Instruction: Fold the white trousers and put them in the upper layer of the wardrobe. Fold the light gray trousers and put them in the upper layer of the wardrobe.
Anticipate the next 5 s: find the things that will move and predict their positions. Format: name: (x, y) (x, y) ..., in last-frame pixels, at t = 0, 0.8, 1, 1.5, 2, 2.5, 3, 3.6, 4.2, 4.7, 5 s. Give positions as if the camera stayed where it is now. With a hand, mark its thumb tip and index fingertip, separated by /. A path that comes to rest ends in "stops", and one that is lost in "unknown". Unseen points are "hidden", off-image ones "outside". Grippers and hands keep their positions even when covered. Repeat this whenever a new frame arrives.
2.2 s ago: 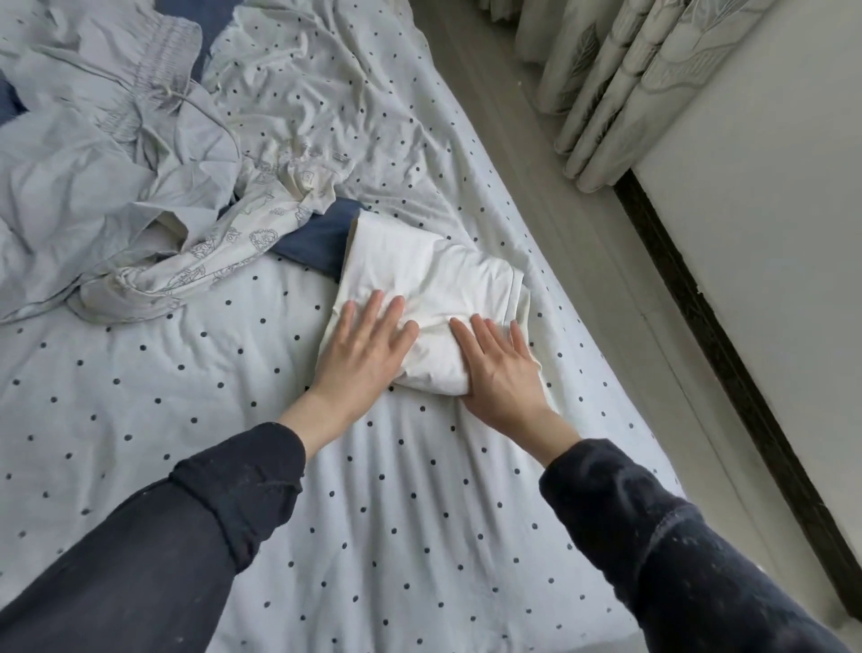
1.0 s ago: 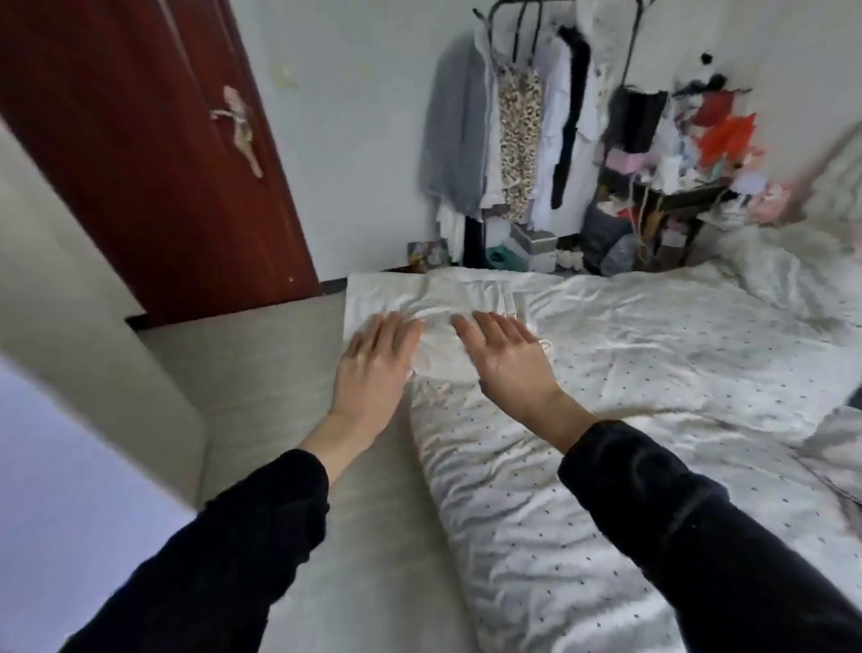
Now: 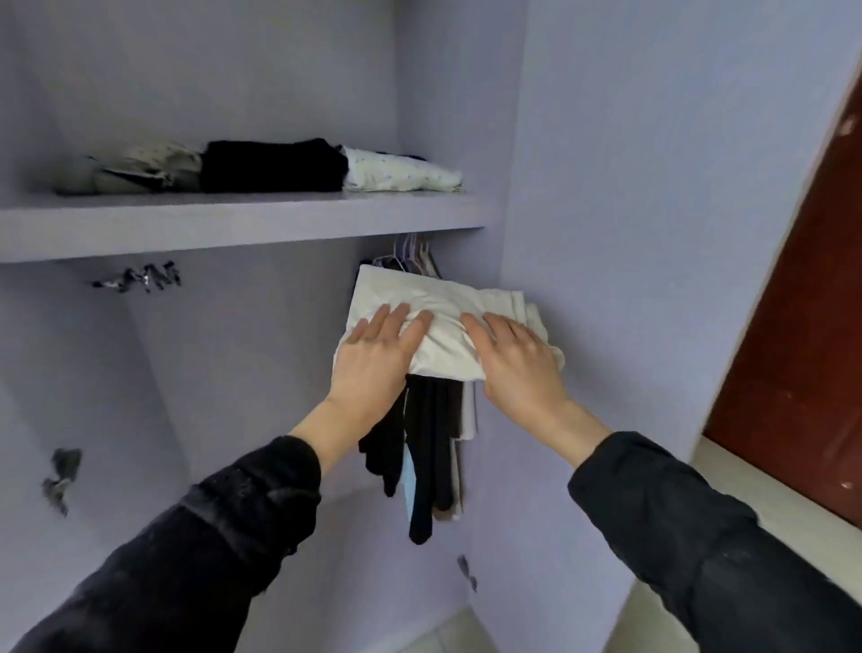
white trousers: (444, 323) (175, 75) (156, 59) (136, 55) (162, 107) (202, 99) (202, 99) hidden hidden hidden hidden
left hand: (373, 375)/(411, 327) (117, 126)/(140, 71) (99, 91)/(116, 37) (102, 70)/(118, 27) (153, 154)/(164, 124) (141, 135)/(133, 97) outside unknown
right hand: (503, 372)/(475, 324) (247, 143)/(209, 91) (201, 102)/(167, 48) (175, 91)/(157, 45) (197, 147)/(184, 126) (193, 120)/(180, 94) (51, 174)/(19, 148) unknown

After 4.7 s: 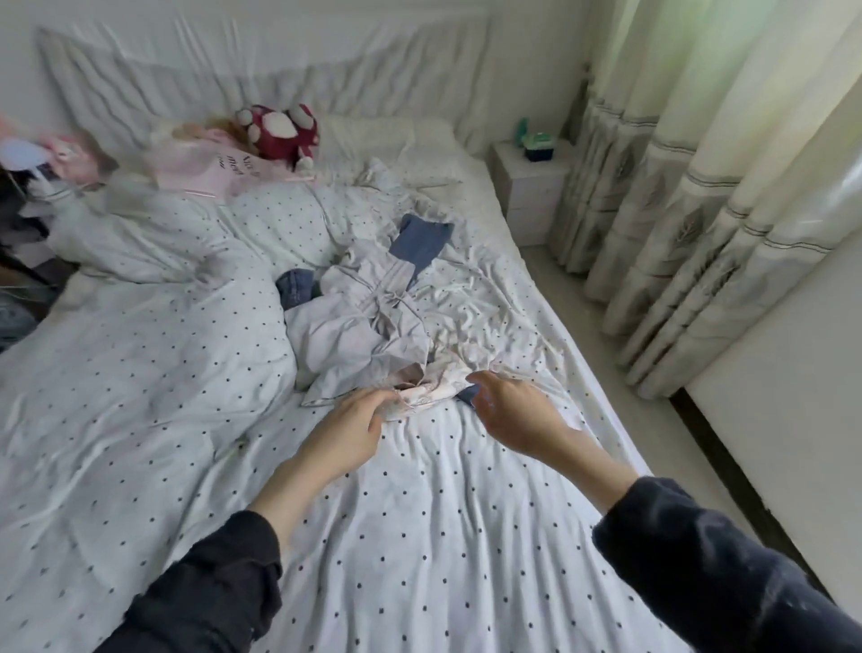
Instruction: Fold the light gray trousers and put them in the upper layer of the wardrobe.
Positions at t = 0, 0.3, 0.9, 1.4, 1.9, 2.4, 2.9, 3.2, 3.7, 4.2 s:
light gray drawstring trousers: (357, 320) (357, 320) (356, 319) (368, 363) (409, 436) (394, 424) (394, 422) (421, 436) (454, 495) (440, 476)
left hand: (375, 411)/(396, 392) (363, 382)/(372, 361) (371, 376)/(371, 381) (414, 453)/(384, 454) (483, 633)/(456, 642) (377, 485)/(385, 459) (364, 461)/(383, 409) (411, 481)/(423, 474) outside (393, 461)/(416, 425)
right hand: (478, 389)/(466, 369) (422, 366)/(417, 351) (410, 387)/(412, 347) (432, 429)/(419, 421) (536, 606)/(498, 577) (418, 428)/(435, 420) (419, 419)/(413, 422) (466, 481)/(452, 484) outside (483, 487)/(488, 445)

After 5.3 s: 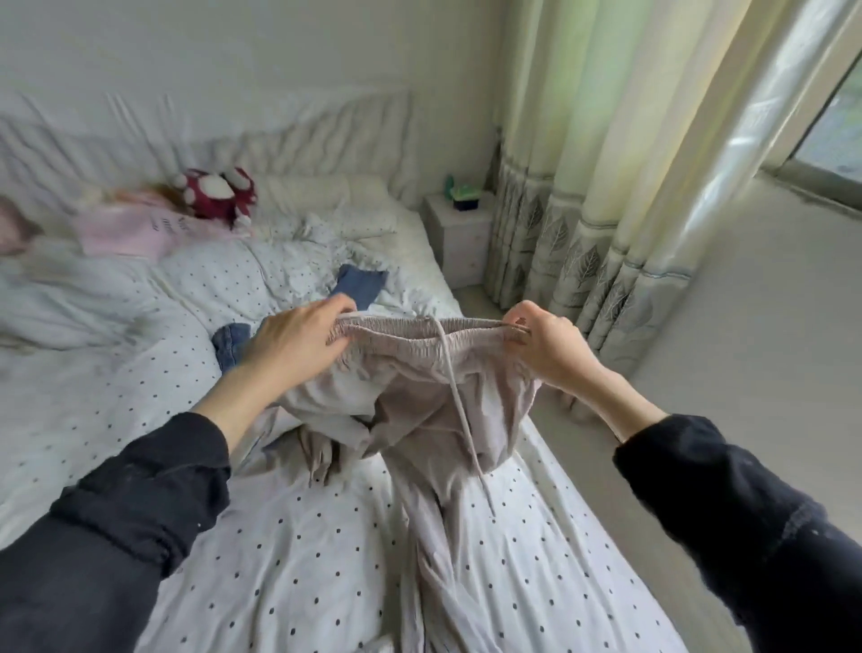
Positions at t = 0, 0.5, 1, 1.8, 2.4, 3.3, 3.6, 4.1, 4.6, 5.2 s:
light gray drawstring trousers: (424, 431) (451, 526) (455, 551) (454, 462) (512, 164) (455, 500) (454, 480) (456, 471) (448, 401) (609, 317)
left hand: (347, 327)/(353, 297) (457, 441)/(418, 428) (362, 394)/(371, 381) (353, 387)/(350, 375) outside (344, 404)/(343, 385) (402, 359)/(418, 329) (462, 351)/(449, 302) (385, 259)/(408, 233) (742, 60)/(771, 21)
right hand: (508, 338)/(505, 324) (500, 431)/(491, 414) (519, 477)/(511, 460) (556, 339)/(547, 325) outside (465, 375)/(442, 373) (460, 368)/(465, 352) (474, 319)/(495, 310) (481, 306)/(488, 295) (831, 125)/(829, 151)

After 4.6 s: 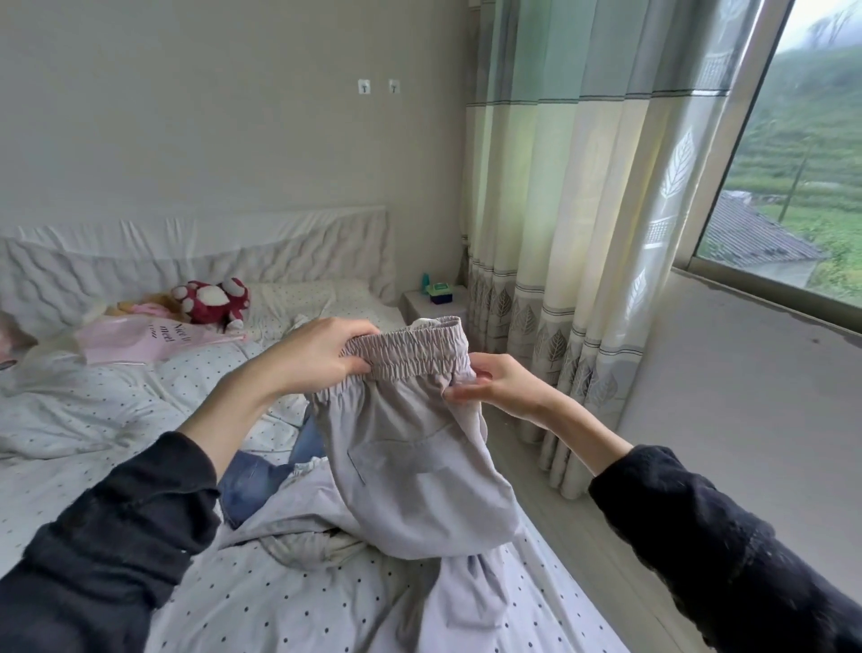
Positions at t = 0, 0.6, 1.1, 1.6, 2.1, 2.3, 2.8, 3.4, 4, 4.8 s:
light gray drawstring trousers: (424, 478) (544, 403) (749, 345) (650, 372) (326, 529) (295, 596) (266, 599) outside outside (384, 598)
left hand: (370, 365)/(386, 345) (593, 228)/(606, 206) (814, 83)/(840, 58) (607, 153)/(609, 142) (136, 408)/(149, 393) outside/(24, 531) outside outside outside (452, 589)/(451, 561)
right hand: (442, 395)/(448, 386) (659, 262)/(664, 277) outside (728, 157)/(709, 153) (247, 429)/(254, 407) (104, 559)/(150, 523) outside outside outside/(394, 629) (541, 506)/(528, 487)

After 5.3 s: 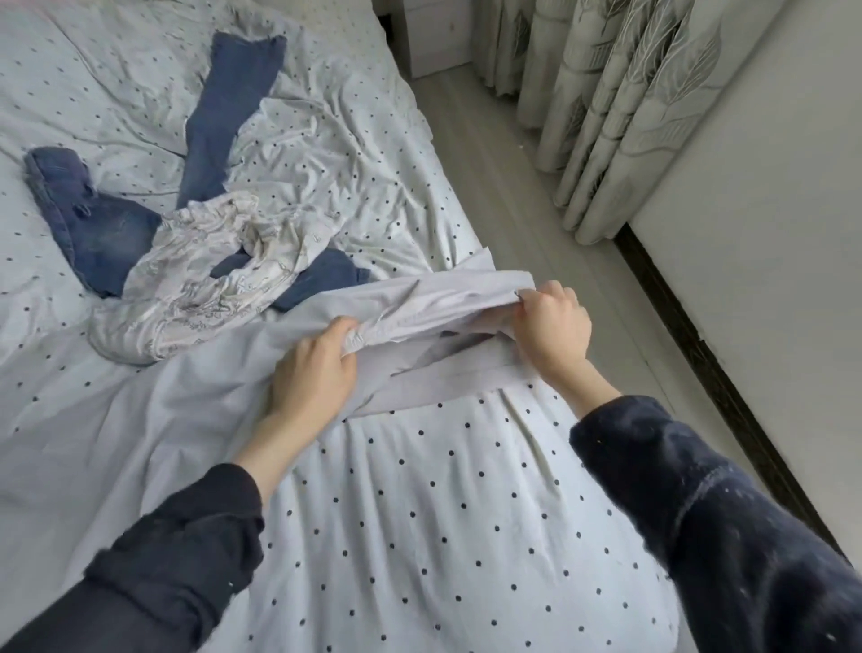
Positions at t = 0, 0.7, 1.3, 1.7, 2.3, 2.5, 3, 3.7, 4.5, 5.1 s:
light gray drawstring trousers: (202, 411) (200, 392) (196, 410) (174, 453) (208, 465) (218, 448) (225, 431) (238, 501) (188, 534) (75, 566)
left hand: (334, 351)/(346, 318) (384, 351)/(394, 343) (388, 400)/(393, 388) (413, 440)/(414, 434) (435, 485)/(432, 443) (363, 414)/(388, 367) (314, 383)/(338, 328) (369, 564)/(422, 509) (83, 652)/(101, 593) outside
right hand: (529, 304)/(523, 307) (441, 316)/(428, 297) (536, 348)/(524, 346) (583, 343)/(579, 336) (499, 415)/(499, 394) (500, 399)/(506, 398) (469, 299)/(460, 275) (634, 488)/(594, 449) (162, 610)/(185, 549) outside

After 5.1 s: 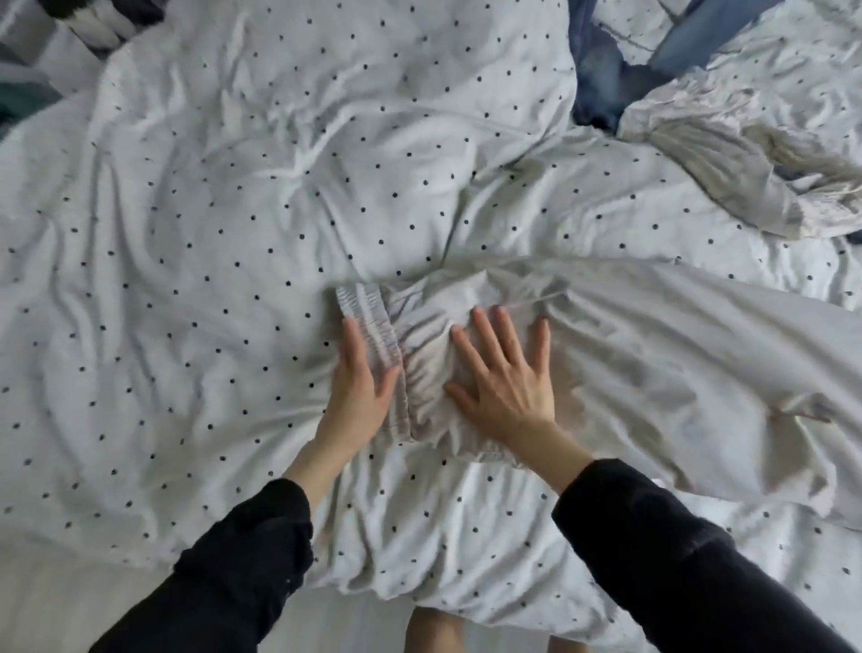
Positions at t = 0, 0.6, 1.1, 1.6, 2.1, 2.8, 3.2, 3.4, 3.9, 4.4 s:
light gray drawstring trousers: (633, 377) (614, 380) (612, 384) (646, 383) (843, 434) (801, 421) outside outside outside outside
left hand: (397, 362)/(345, 312) (355, 387)/(349, 360) (335, 395)/(350, 386) (338, 364)/(338, 355) (719, 409)/(700, 370) (556, 386)/(515, 364) (795, 374)/(779, 319) outside (797, 396)/(717, 362) (797, 395)/(813, 368)
right hand: (451, 385)/(463, 333) (387, 426)/(398, 347) (371, 402)/(369, 346) (438, 395)/(449, 345) (856, 320)/(777, 309) (636, 440)/(651, 365) (753, 420)/(739, 371) outside (859, 492)/outside (822, 453)/(860, 373)

